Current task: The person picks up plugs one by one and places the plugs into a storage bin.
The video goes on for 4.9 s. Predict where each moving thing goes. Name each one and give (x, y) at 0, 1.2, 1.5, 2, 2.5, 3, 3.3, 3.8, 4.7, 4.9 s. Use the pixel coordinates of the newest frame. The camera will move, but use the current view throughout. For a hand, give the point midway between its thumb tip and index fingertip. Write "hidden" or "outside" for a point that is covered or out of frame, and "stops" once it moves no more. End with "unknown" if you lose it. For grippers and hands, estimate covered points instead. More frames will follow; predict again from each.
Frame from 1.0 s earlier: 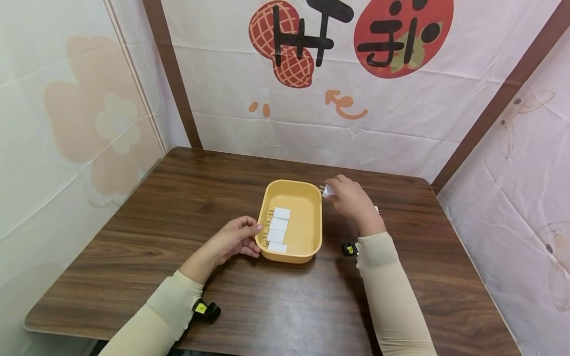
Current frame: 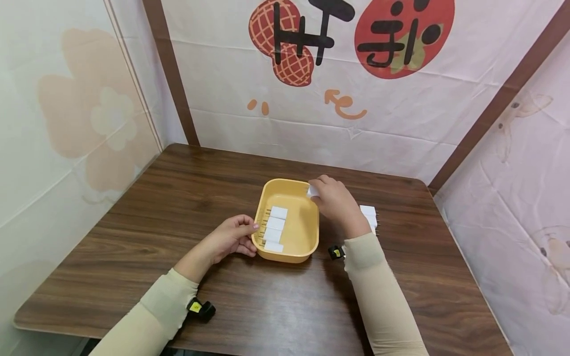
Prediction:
white plug adapter: (313, 192) (299, 188) (296, 187) (290, 188) (285, 188) (281, 190) (280, 191) (279, 192) stops
right hand: (298, 190) (285, 186) (281, 187) (276, 187) (270, 187) (267, 189) (266, 191) stops

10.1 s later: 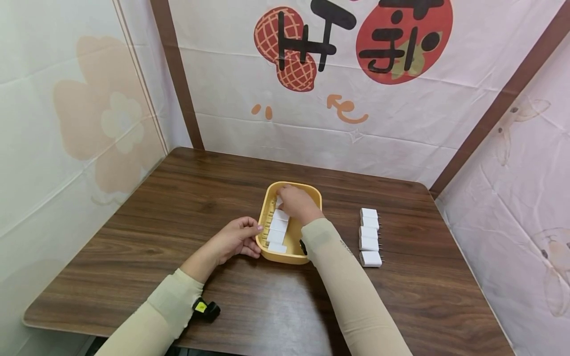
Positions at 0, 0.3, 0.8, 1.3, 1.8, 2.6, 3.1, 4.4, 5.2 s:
right hand: (266, 200) (266, 199) (265, 196) (267, 191) (265, 186) (266, 185) (275, 189) (314, 193) (334, 196)

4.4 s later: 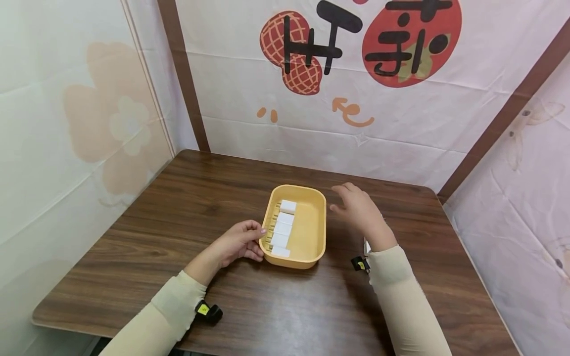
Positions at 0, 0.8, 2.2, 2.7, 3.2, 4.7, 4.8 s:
right hand: (319, 196) (339, 199) (353, 212) (360, 213) stops

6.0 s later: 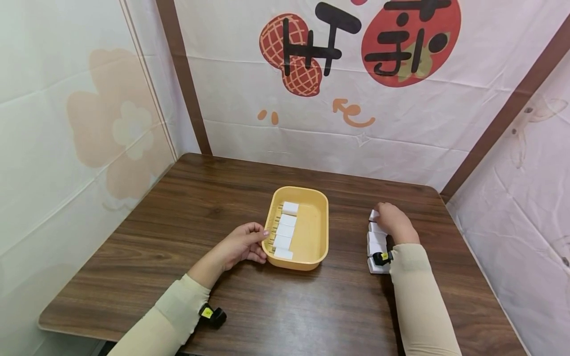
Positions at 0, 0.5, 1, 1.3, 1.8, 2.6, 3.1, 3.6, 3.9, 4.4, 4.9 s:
white plug adapter: (374, 215) (374, 212) (373, 208) (370, 206) (362, 202) (347, 202) (335, 204) (324, 208) (319, 212) (313, 218) (310, 223)
right hand: (363, 213) (364, 210) (362, 205) (358, 203) (351, 200) (335, 199) (323, 202) (312, 208) (307, 212) (301, 218) (297, 223)

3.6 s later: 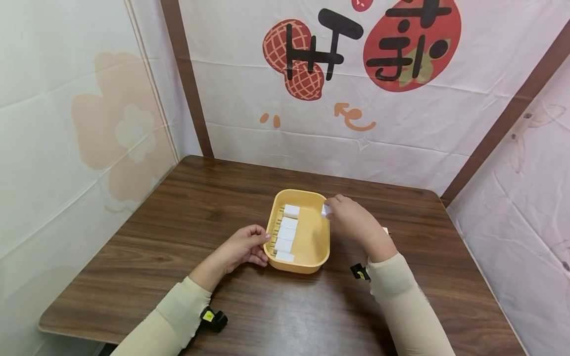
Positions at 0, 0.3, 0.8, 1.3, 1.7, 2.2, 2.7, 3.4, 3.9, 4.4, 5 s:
white plug adapter: (326, 211) (321, 215) (315, 221) (311, 225) (308, 228) (306, 231) (305, 233) (305, 235) stops
right hand: (314, 210) (309, 215) (302, 221) (299, 226) (297, 228) (295, 231) (294, 233) stops

